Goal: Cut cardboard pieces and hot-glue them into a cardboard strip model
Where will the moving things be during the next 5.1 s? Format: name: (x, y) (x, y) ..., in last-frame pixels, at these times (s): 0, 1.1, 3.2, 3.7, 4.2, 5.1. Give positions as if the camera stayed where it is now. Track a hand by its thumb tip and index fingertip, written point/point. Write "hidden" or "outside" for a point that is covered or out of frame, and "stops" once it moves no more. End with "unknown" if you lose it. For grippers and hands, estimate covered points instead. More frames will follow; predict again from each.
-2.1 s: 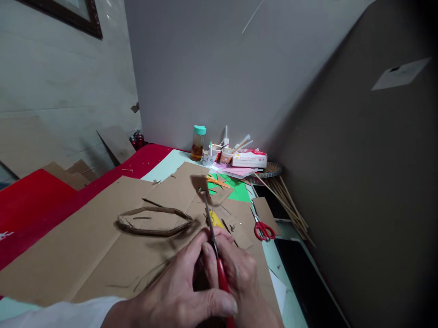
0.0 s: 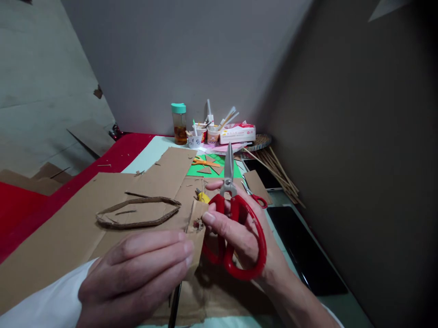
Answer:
brown cardboard strip with holes: (194, 235) (181, 219) (155, 211) (156, 210) (158, 200) (161, 210)
large red-handled scissors: (233, 214) (235, 210) hidden hidden (201, 240) (192, 243)
left hand: (155, 268)/(191, 260) (184, 210)/(184, 198) (149, 185)/(147, 182) (150, 184)/(153, 178) (153, 187)/(157, 184) (159, 190)/(166, 190)

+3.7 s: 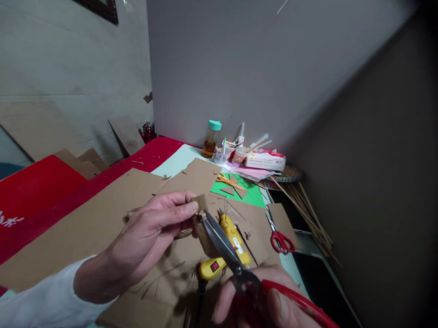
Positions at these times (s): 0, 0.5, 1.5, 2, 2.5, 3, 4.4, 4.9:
brown cardboard strip with holes: (207, 232) (210, 222) (214, 236) (214, 239) (213, 242) (223, 240) (219, 202) (221, 203)
large red-handled scissors: hidden (244, 279) (242, 284) (242, 285) (240, 284) (273, 265) (229, 280) (231, 279)
left hand: (204, 203)/(205, 197) (208, 208)/(210, 204) (217, 215)/(218, 214) (219, 215)/(219, 213) (222, 219)/(222, 218) (213, 210)/(214, 212) (203, 203)/(195, 208) (213, 212)/(203, 209)

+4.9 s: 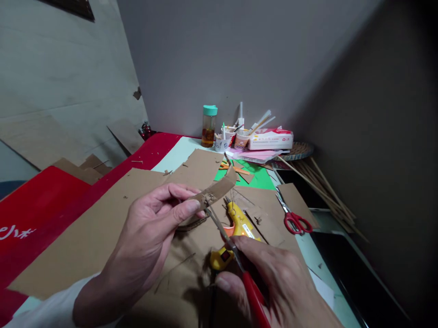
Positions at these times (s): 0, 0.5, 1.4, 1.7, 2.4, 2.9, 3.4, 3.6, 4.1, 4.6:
brown cardboard strip with holes: (219, 190) (227, 198) (214, 182) (217, 184) (218, 187) (226, 180) (211, 185) (212, 180) (216, 201) (191, 179)
large red-handled scissors: (242, 269) (257, 270) (255, 265) (248, 261) (248, 263) (250, 269) (252, 264) (249, 264) (241, 265) (269, 203)
left hand: (211, 201)/(199, 199) (221, 206)/(203, 210) (200, 198)/(186, 199) (205, 201)/(187, 202) (213, 204)/(191, 205) (206, 199)/(192, 201) (199, 196)/(189, 196) (200, 197)/(192, 184) (211, 206)/(203, 196) (173, 180)/(170, 170)
right hand: (213, 272)/(225, 273) (230, 271)/(241, 291) (226, 273)/(251, 298) (229, 266)/(233, 258) (244, 263)/(231, 260) (232, 259)/(240, 288) (217, 293)/(222, 278) unknown

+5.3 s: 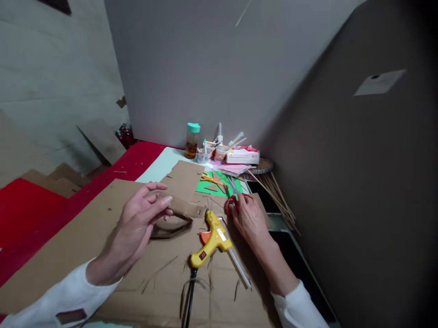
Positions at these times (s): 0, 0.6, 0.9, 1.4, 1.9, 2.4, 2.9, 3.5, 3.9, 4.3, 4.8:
brown cardboard strip with holes: (181, 207) (164, 204) (155, 202) (163, 193) (184, 167) (186, 175) (192, 201) (195, 206) (196, 206) (196, 210) (192, 205)
small red-handled scissors: (252, 221) (252, 221) (252, 221) (252, 221) (251, 221) (267, 216) (250, 200) (215, 218) (222, 227) (224, 237) (221, 234)
left hand: (178, 198)/(166, 188) (164, 195)/(164, 188) (160, 191)/(158, 178) (168, 187)/(165, 172) (188, 169)/(188, 159) (191, 175)/(189, 174) (197, 206)/(189, 194) (200, 212)/(192, 202) (201, 212)/(194, 202) (202, 216)/(197, 202) (198, 212)/(193, 203)
right hand: (229, 205)/(233, 197) (235, 206)/(241, 202) (254, 219)/(259, 216) (253, 221)/(258, 217) (249, 226)/(253, 223) (276, 221)/(266, 216) (253, 225)/(238, 209) (212, 249)/(208, 223) (216, 241)/(211, 250) (221, 237)/(213, 273) (215, 255)/(207, 251)

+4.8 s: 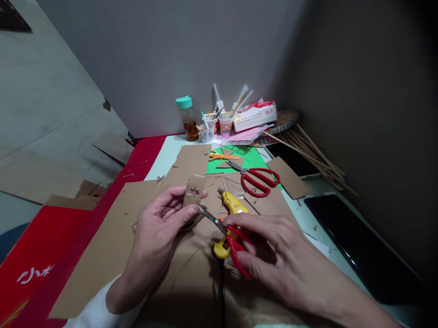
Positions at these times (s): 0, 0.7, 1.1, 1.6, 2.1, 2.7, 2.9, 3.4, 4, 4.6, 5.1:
brown cardboard strip with holes: (193, 196) (210, 206) (209, 206) (211, 210) (212, 210) (214, 213) (213, 213) (215, 211) (200, 212) (218, 238) (223, 242)
small red-handled scissors: (229, 235) (236, 238) (235, 241) (234, 243) (232, 241) (232, 246) (232, 245) (233, 244) (248, 256) (240, 225) (246, 222)
left hand: (202, 203)/(195, 193) (205, 213)/(203, 217) (207, 217)/(203, 217) (212, 224)/(207, 222) (214, 226)/(206, 222) (217, 229)/(209, 223) (216, 229)/(208, 223) (219, 228)/(205, 218) (203, 213)/(197, 207) (218, 236)/(213, 249) (222, 233)/(221, 236)
right hand: (237, 248)/(225, 246) (245, 247)/(239, 248) (244, 244)/(234, 237) (243, 245)/(229, 228) (244, 240)/(229, 227) (240, 242)/(224, 218) (239, 238)/(224, 222) (240, 244)/(230, 236) (228, 286)/(220, 269) (213, 248)/(237, 245) (227, 242)/(239, 248)

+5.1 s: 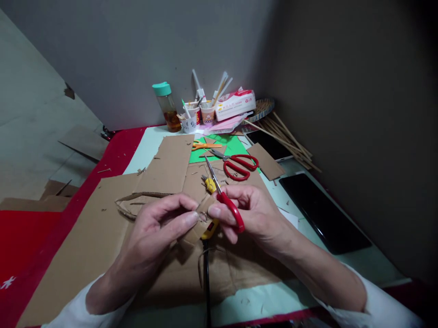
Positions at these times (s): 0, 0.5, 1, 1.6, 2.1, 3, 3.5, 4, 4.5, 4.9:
brown cardboard strip with holes: (201, 219) (208, 220) (181, 193) (181, 196) (178, 201) (177, 204) (185, 197) stops
small red-handled scissors: (223, 198) (230, 190) (224, 216) (211, 234) (208, 235) (203, 239) (205, 234) (202, 235) (207, 235) (216, 230)
left hand: (200, 211)/(200, 215) (203, 216)/(202, 223) (172, 189)/(168, 189) (166, 190)/(167, 189) (170, 189)/(168, 189) (171, 190)/(166, 198) (179, 194)/(174, 197) (176, 194)/(171, 198) (175, 195)/(169, 200) (170, 189)/(167, 192)
right hand: (204, 217)/(217, 222) (208, 206)/(219, 211) (201, 240)/(220, 229) (198, 262)/(223, 255) (199, 252)/(216, 254) (198, 257)/(197, 263) (201, 250)/(202, 252) (200, 253)/(192, 241) (204, 249)/(221, 258) (198, 249)/(212, 265)

